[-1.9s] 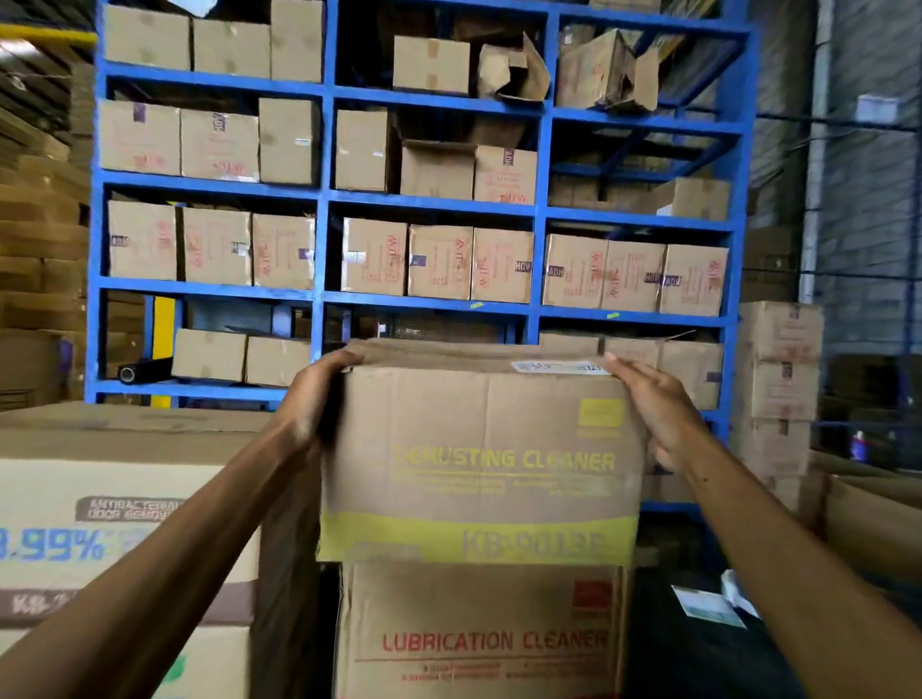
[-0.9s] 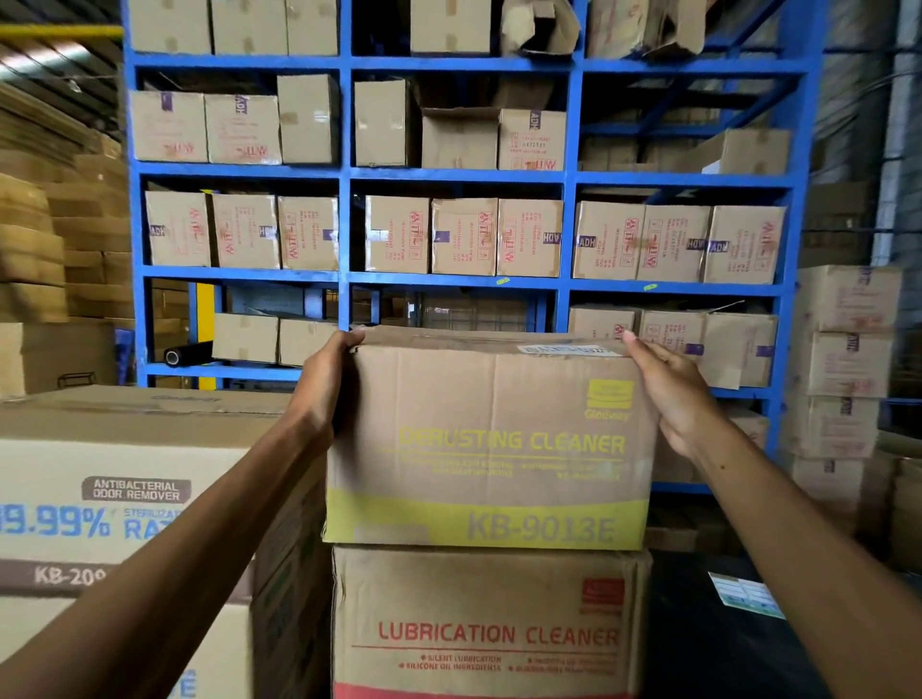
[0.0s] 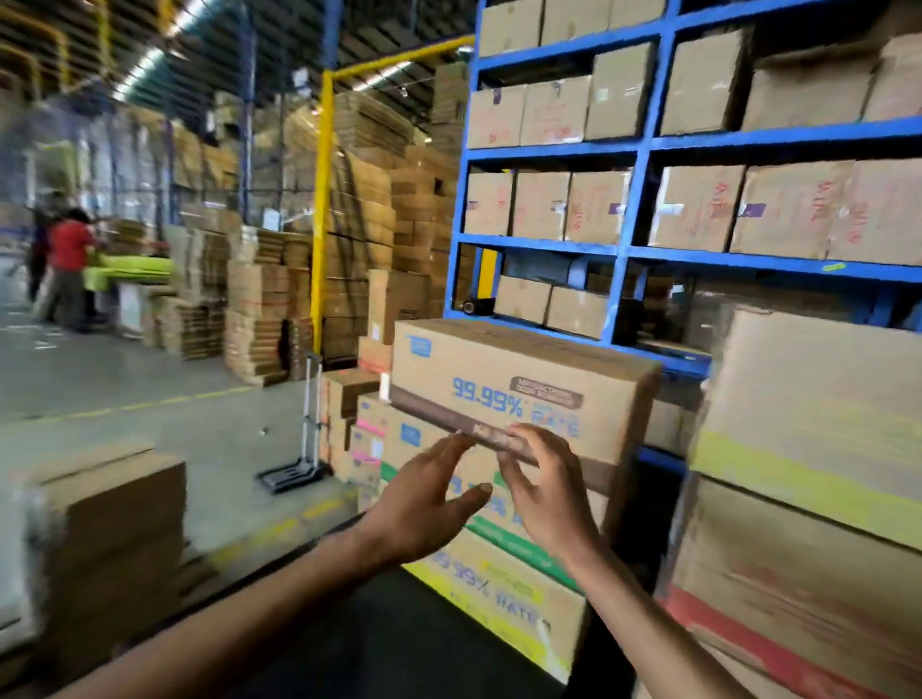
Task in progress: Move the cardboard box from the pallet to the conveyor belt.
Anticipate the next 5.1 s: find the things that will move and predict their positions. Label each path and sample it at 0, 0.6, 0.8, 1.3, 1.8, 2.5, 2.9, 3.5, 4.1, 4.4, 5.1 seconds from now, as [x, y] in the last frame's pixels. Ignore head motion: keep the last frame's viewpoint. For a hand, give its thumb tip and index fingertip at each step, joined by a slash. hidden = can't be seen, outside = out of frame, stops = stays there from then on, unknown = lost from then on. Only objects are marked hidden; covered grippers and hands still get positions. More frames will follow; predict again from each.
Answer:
red-striped lubrication cleaner box: [104, 497] [104, 497] [104, 497] [104, 497] outside outside outside [169, 695] [283, 593] [279, 599] [187, 637]
left hand: [500, 481]/[475, 431] outside outside outside outside outside outside [121, 592]/[156, 577] [237, 534]/[248, 518] [240, 525]/[247, 515] [111, 580]/[122, 553]
right hand: [500, 452]/[502, 437] outside outside outside outside outside [14, 578]/[60, 559] outside [350, 622]/[376, 609] [339, 628]/[368, 619] [237, 659]/[305, 632]

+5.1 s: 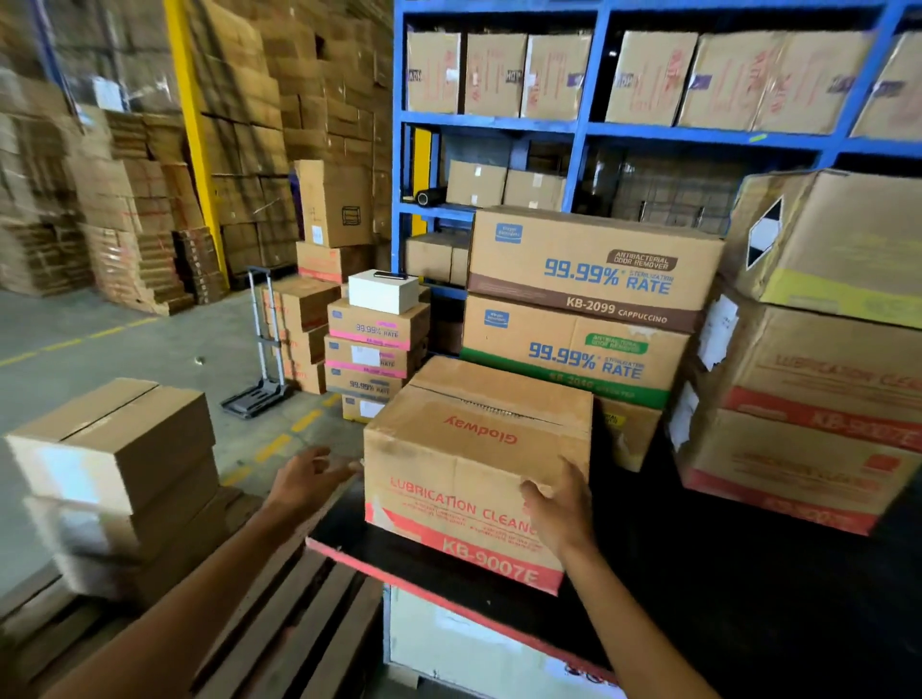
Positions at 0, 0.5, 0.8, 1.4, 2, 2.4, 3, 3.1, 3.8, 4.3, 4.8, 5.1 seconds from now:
worn yellow-striped derusting cleaner box: outside outside outside outside outside outside outside [95, 206] [475, 360] [491, 364] [489, 368] [481, 383]
left hand: [354, 469]/[328, 452] outside outside outside outside outside outside outside [370, 294]/[370, 265] [395, 298]/[400, 274] [391, 287]/[389, 281] [331, 333]/[322, 323]
right hand: [520, 484]/[548, 459] [153, 549]/[197, 497] outside outside outside outside [48, 229]/[171, 222] [198, 213]/[307, 208] [576, 317]/[581, 306] [578, 328]/[598, 318] [581, 327]/[609, 308] [435, 332]/[437, 312]

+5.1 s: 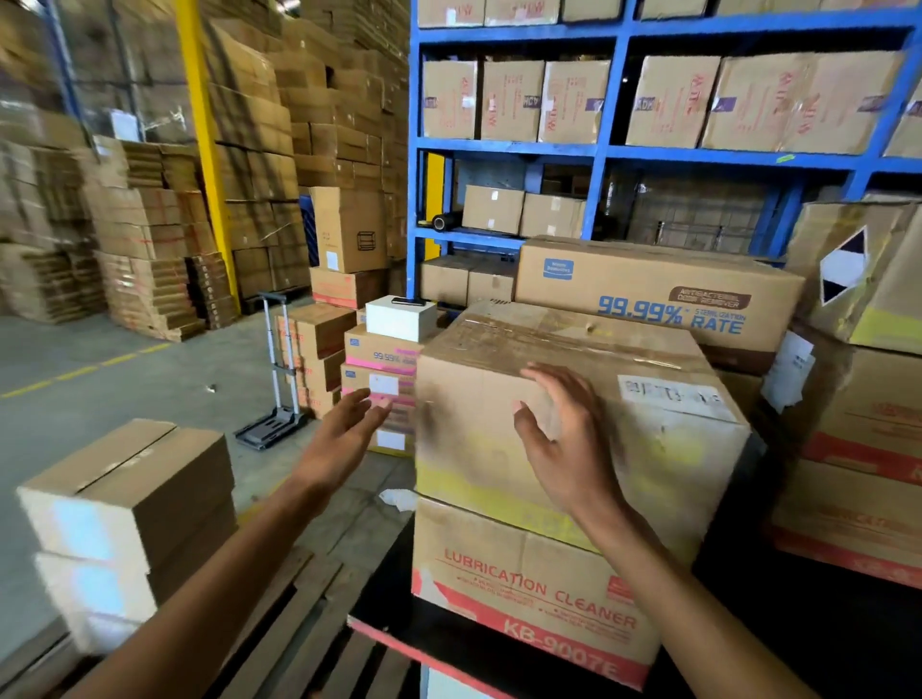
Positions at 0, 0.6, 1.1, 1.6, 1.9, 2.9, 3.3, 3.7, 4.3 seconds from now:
red-striped lubrication cleaner box with taped front: hidden outside outside outside outside outside [299, 141] [604, 215] [591, 287]
left hand: [391, 398]/[374, 382] outside outside outside outside unknown
right hand: [522, 405]/[518, 376] outside outside outside outside outside outside [914, 125]/outside [784, 160]/[754, 194]

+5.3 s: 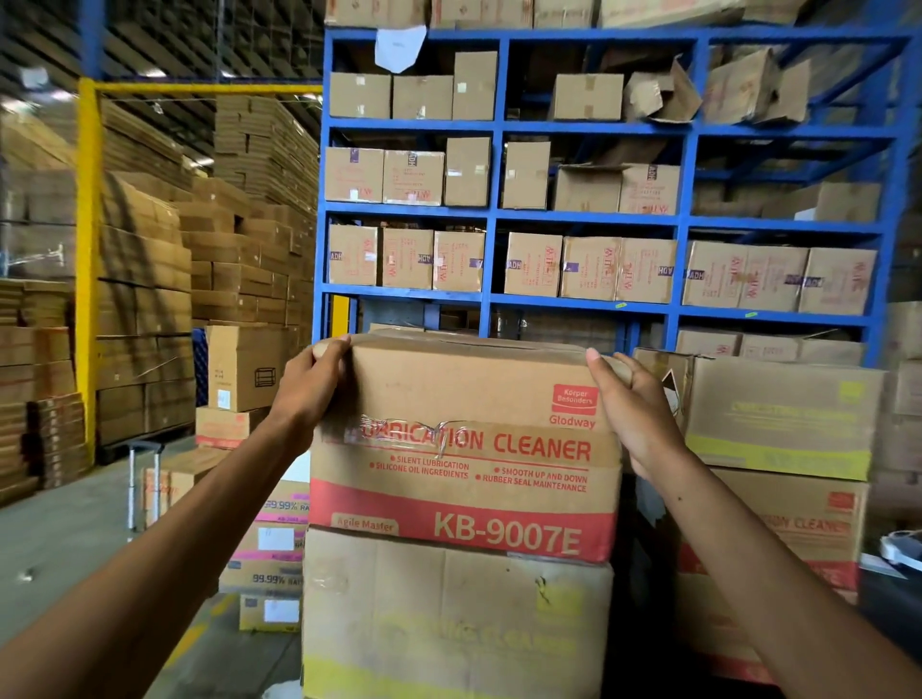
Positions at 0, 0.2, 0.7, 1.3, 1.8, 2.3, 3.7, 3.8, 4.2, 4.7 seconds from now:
red-striped lubrication cleaner box with taped front: [468, 444] [376, 396] stops
left hand: [344, 334]/[346, 345] [336, 372]/[328, 373] outside unknown
right hand: [591, 349]/[599, 353] [574, 377]/[599, 343] outside outside outside outside/[14, 663] outside outside outside outside

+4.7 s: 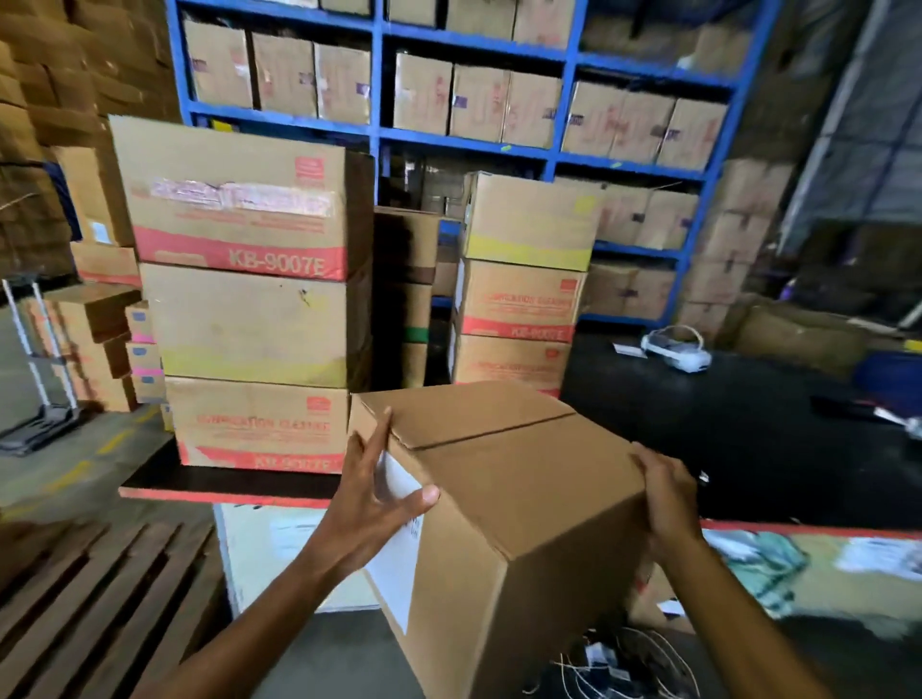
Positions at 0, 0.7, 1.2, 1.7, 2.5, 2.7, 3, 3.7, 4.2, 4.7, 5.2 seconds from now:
plain cardboard box with white label: [493, 526] [499, 410] [511, 406] [527, 412] [555, 416] [555, 416] [561, 454] stops
left hand: [438, 491]/[396, 405] [479, 404]/[461, 400] [457, 391]/[443, 394] [479, 403]/[474, 406] [508, 406]/[503, 408] [509, 405]/[502, 409] [486, 415]/[468, 412] outside outside outside outside
right hand: [634, 443]/[635, 449] [536, 402]/[565, 396] [563, 416]/[571, 407] [582, 415]/[578, 407] [609, 415]/[602, 411] [609, 416]/[602, 415] [562, 399]/[556, 391] [63, 507]/[59, 496] outside outside outside

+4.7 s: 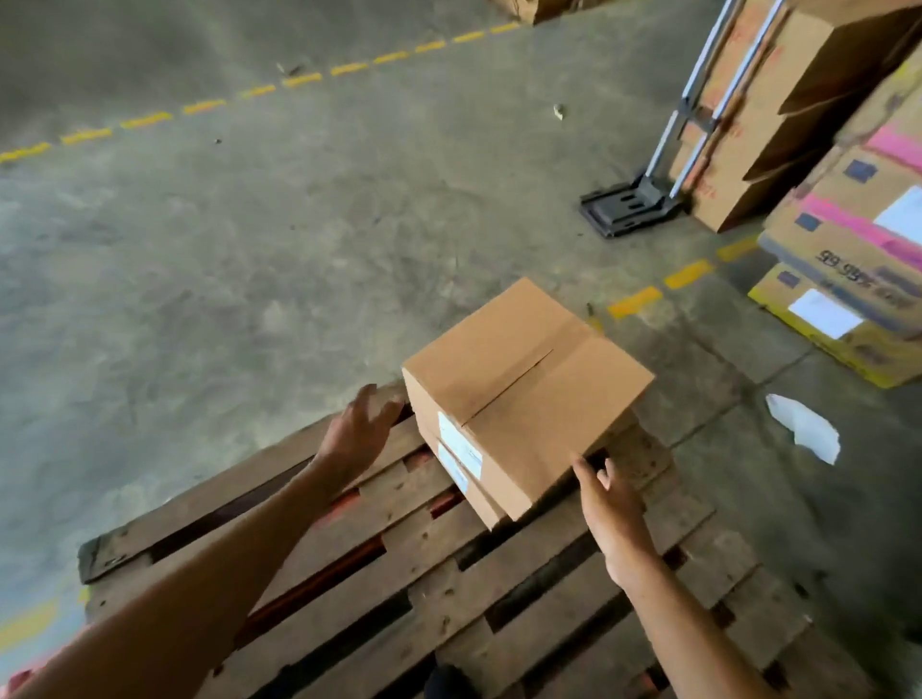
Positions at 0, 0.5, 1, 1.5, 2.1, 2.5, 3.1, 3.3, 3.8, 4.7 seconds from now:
plain cardboard box with white label: [526, 392] [498, 426] outside hidden hidden hidden hidden hidden hidden hidden
left hand: [396, 395]/[377, 387] [423, 377]/[419, 399] unknown
right hand: [576, 452]/[609, 454] [569, 440]/[583, 433] unknown

